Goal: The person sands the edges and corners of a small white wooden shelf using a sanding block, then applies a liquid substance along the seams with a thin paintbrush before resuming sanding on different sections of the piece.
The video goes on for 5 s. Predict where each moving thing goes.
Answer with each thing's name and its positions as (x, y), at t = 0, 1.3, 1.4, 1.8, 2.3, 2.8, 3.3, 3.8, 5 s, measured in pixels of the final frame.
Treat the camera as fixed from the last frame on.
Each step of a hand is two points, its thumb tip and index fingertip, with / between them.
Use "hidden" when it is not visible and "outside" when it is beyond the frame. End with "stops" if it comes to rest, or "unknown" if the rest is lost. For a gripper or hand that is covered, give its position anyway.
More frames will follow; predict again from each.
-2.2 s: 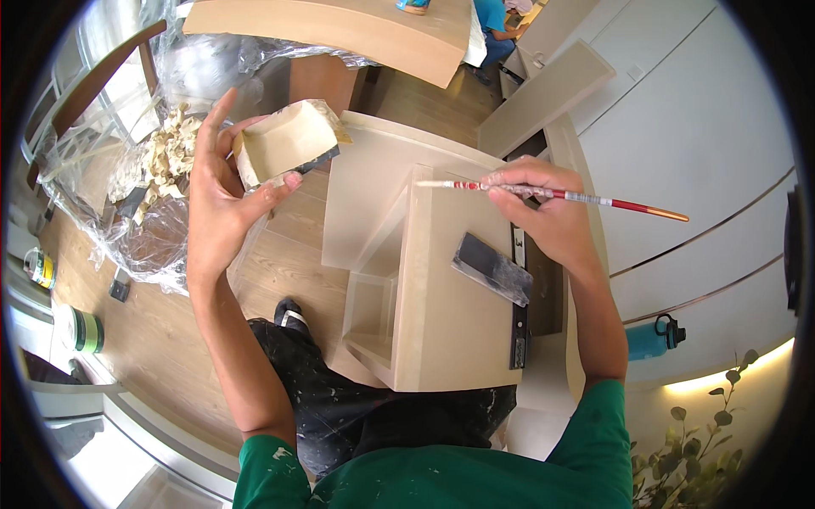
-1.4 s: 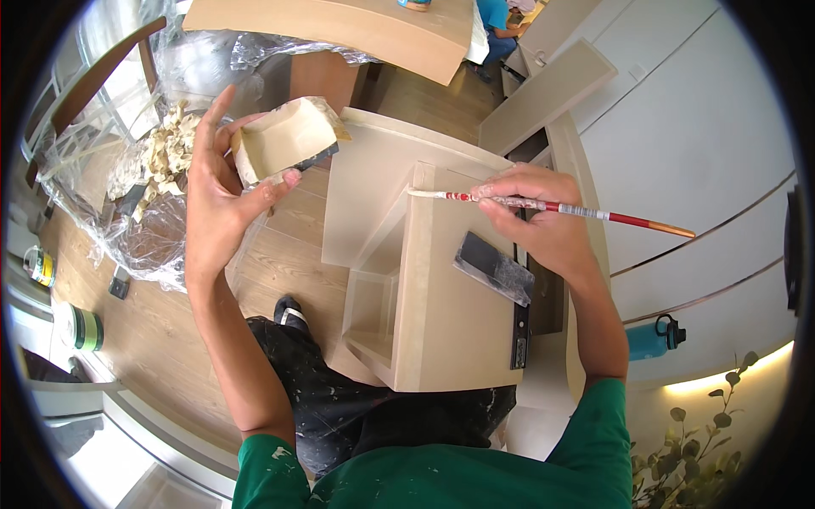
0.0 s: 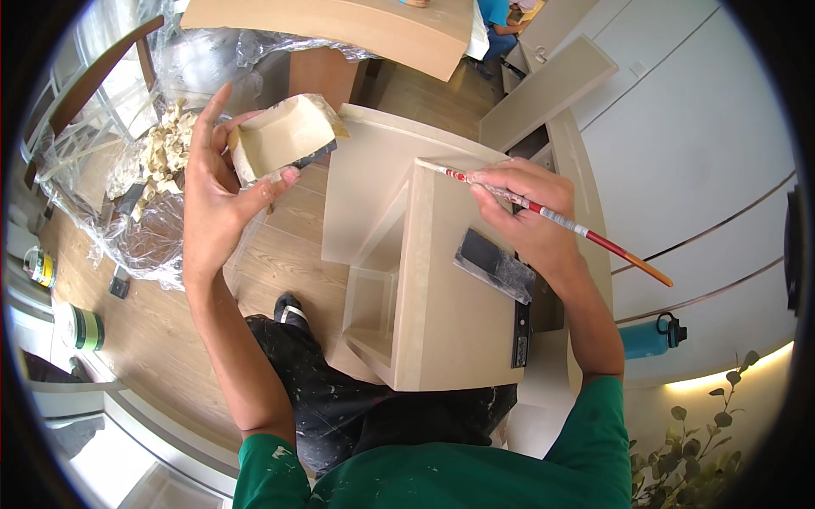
thin red-handled paintbrush: (550, 214) (561, 184) (560, 191) (562, 183) (553, 182) (564, 265) (597, 324) (580, 272) (618, 322)
small cardboard paint tray: (285, 137) (286, 136) (284, 138) (284, 137) (286, 137) (281, 139) (296, 147) (429, 291) (157, 234)
left hand: (294, 173)/(236, 88) (294, 172)/(236, 88) (294, 172)/(235, 89) (294, 172)/(235, 89) (294, 172)/(238, 88) (291, 170)/(233, 91) (293, 199)/(241, 89) (403, 360)/(385, 157) (175, 240)/(129, 220)
right hand: (480, 190)/(481, 180) (492, 191)/(487, 180) (493, 200)/(488, 189) (495, 184)/(493, 171) (488, 180)/(485, 167) (499, 267)/(492, 254) (555, 331)/(548, 310) (576, 257)/(543, 259) (636, 334)/(619, 308)

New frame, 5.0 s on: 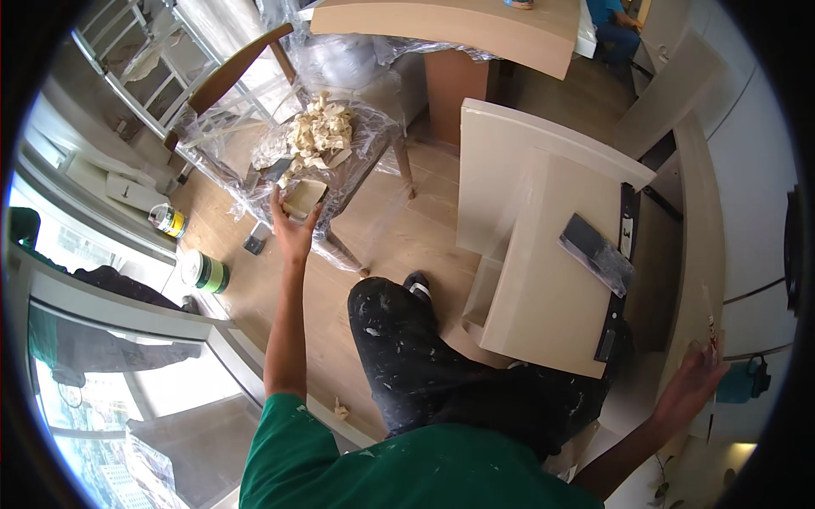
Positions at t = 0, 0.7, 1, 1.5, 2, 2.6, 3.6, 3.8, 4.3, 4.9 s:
thin red-handled paintbrush: (712, 350) (710, 390) (704, 364) (693, 362) (701, 364) (705, 368) (699, 377) (705, 379) (708, 389) (689, 379)
small cardboard paint tray: (303, 199) (319, 195) stops
left hand: (319, 206)/(277, 186) (324, 190)/(307, 172) (459, 329)/(483, 307) (464, 351)/(485, 341) (459, 359)/(479, 347) (461, 351)/(492, 338) (470, 353)/(471, 361) (474, 346)/(479, 353) (463, 339)/(480, 340) (461, 357)/(474, 342)
right hand: (724, 366)/(717, 335) (721, 396)/(716, 362) (716, 383)/(709, 345) (708, 386)/(701, 343) (714, 387)/(708, 346) (717, 389)/(711, 349) (709, 401)/(705, 369) (714, 401)/(708, 373) (716, 407)/(712, 379) (703, 398)/(694, 373)

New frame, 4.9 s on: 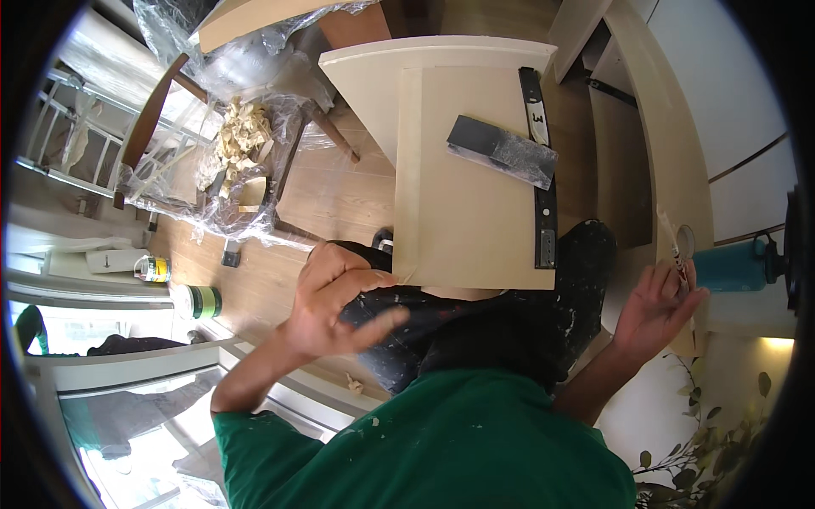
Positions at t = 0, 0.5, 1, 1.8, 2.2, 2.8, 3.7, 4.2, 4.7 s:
thin red-handled paintbrush: (683, 274) (648, 260) (584, 260) (599, 253) (606, 243) (608, 250) (600, 266) (551, 303) (642, 261)
cream wooden shelf unit: (455, 163) (455, 163) (455, 163) (455, 163) (455, 163) (455, 163) (455, 163) (455, 163) (478, 148)
masking tape strip: (407, 174) (410, 174) (409, 168) outside (212, 102) (168, 158) (179, 154) (156, 144) (156, 144)
left hand: (391, 301)/(391, 283) (404, 294)/(402, 277) (383, 271)/(386, 262) outside unknown
right hand: (706, 294)/(686, 265) (677, 285)/(649, 249) (606, 275)/(570, 229) (631, 278)/(590, 220) (643, 276)/(604, 221) (640, 274)/(603, 225) (636, 297)/(599, 249) (550, 348)/(551, 297) (639, 279)/(649, 214)

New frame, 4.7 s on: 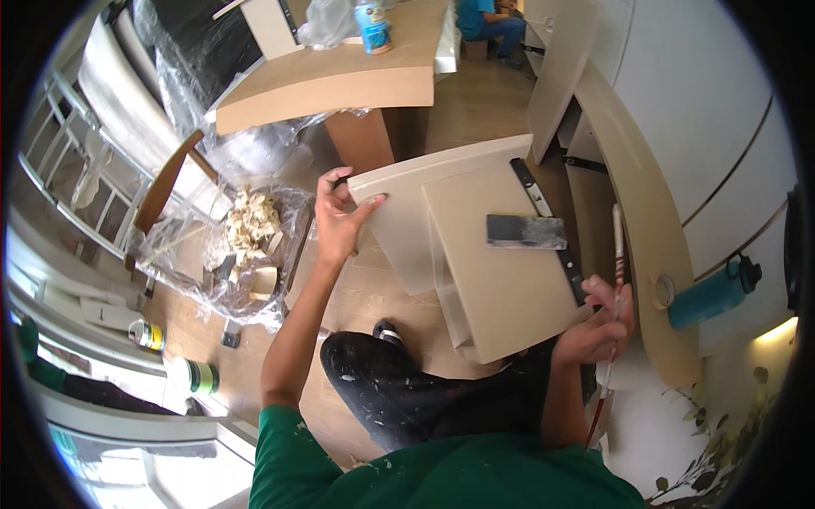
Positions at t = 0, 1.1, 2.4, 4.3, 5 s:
thin red-handled paintbrush: (618, 318) (645, 295) (637, 293) (645, 314) (557, 169)
cream wooden shelf unit: (474, 248) (495, 253) (499, 247) (503, 245) (488, 251)
left hand: (380, 199)/(352, 171) (383, 233)/(384, 219) (378, 223)/(377, 220) outside (305, 174)/(313, 171)
right hand: (616, 333)/(619, 279) (649, 274)/(634, 245) (642, 274)/(624, 250) (653, 273)/(647, 246) (508, 163)/(508, 128)

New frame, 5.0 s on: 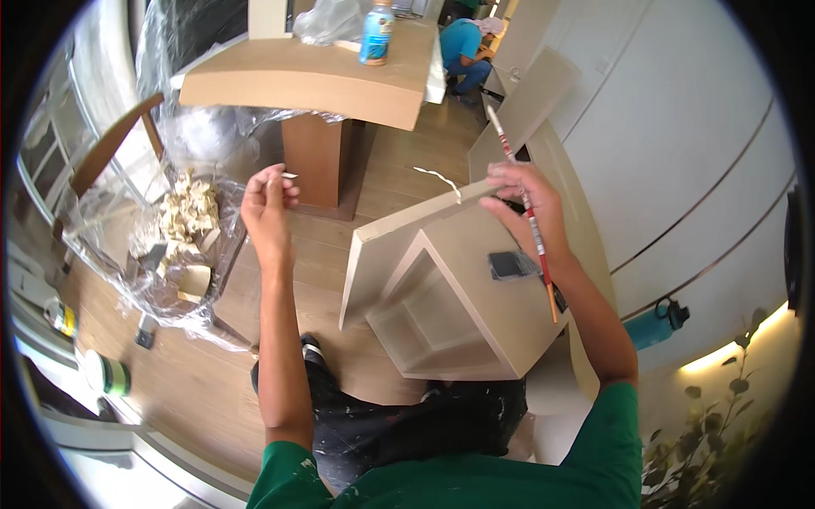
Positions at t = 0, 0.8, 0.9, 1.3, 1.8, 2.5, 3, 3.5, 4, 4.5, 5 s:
thin red-handled paintbrush: (531, 216) (525, 202) (536, 197) (605, 182) (510, 201) (558, 191) (531, 194) (529, 188) (527, 183) stops
thin torn tape scrap: (441, 179) (472, 179) (488, 173) (578, 148) (357, 185) (268, 230) (269, 235) (260, 230) stops
left hand: (274, 172)/(281, 171) (280, 179)/(289, 173) (277, 180)/(287, 174) (267, 175)/(286, 203) (425, 197)/(426, 168) (237, 197)/(240, 177) (224, 196)/(241, 185) (224, 193)/(242, 186) (224, 192)/(241, 186) (224, 192)/(240, 186) (222, 194)/(236, 189)
right hand: (486, 203)/(495, 172) (495, 193)/(493, 171) (513, 186)/(512, 165) (599, 144)/(603, 128) (446, 186)/(459, 152) (531, 167)/(533, 155) (505, 182)/(515, 173) (506, 180)/(519, 170) (506, 176)/(517, 164) (504, 177)/(514, 167) (505, 179)/(512, 171)

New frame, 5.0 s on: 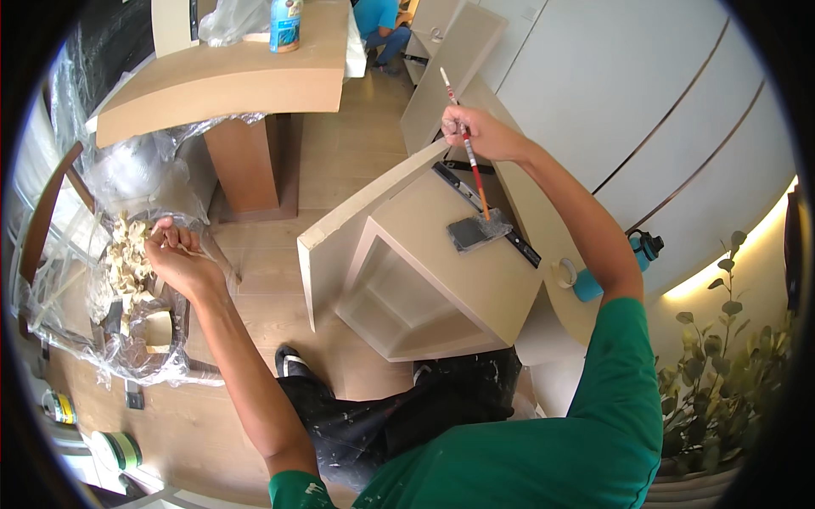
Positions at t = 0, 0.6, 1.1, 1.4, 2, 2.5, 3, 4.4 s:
thin red-handled paintbrush: (467, 144) (478, 149) (458, 148) (467, 148) (513, 131) (588, 110) (642, 89) (373, 212)
thin torn tape scrap: (204, 257) (202, 259) (199, 257) (193, 256) (198, 256) (199, 249) (205, 245) (228, 306)
masking tape strip: (374, 190) (374, 190) (373, 191) (373, 189) (367, 188) (315, 186) (314, 217) (199, 259)
left hand: (156, 232)/(167, 223) (152, 232)/(163, 227) (152, 229)/(163, 226) (152, 231)/(162, 227) (153, 226)/(163, 225) (163, 219)/(172, 216) (169, 210)/(177, 201) (171, 259)/(183, 245)
right hand: (447, 140)/(453, 131) (454, 138)/(475, 133) (447, 140)/(457, 131) (448, 140)/(462, 130) (460, 132)/(469, 124) (492, 101)/(503, 88) (636, 111)/(638, 81) (343, 233)/(369, 212)

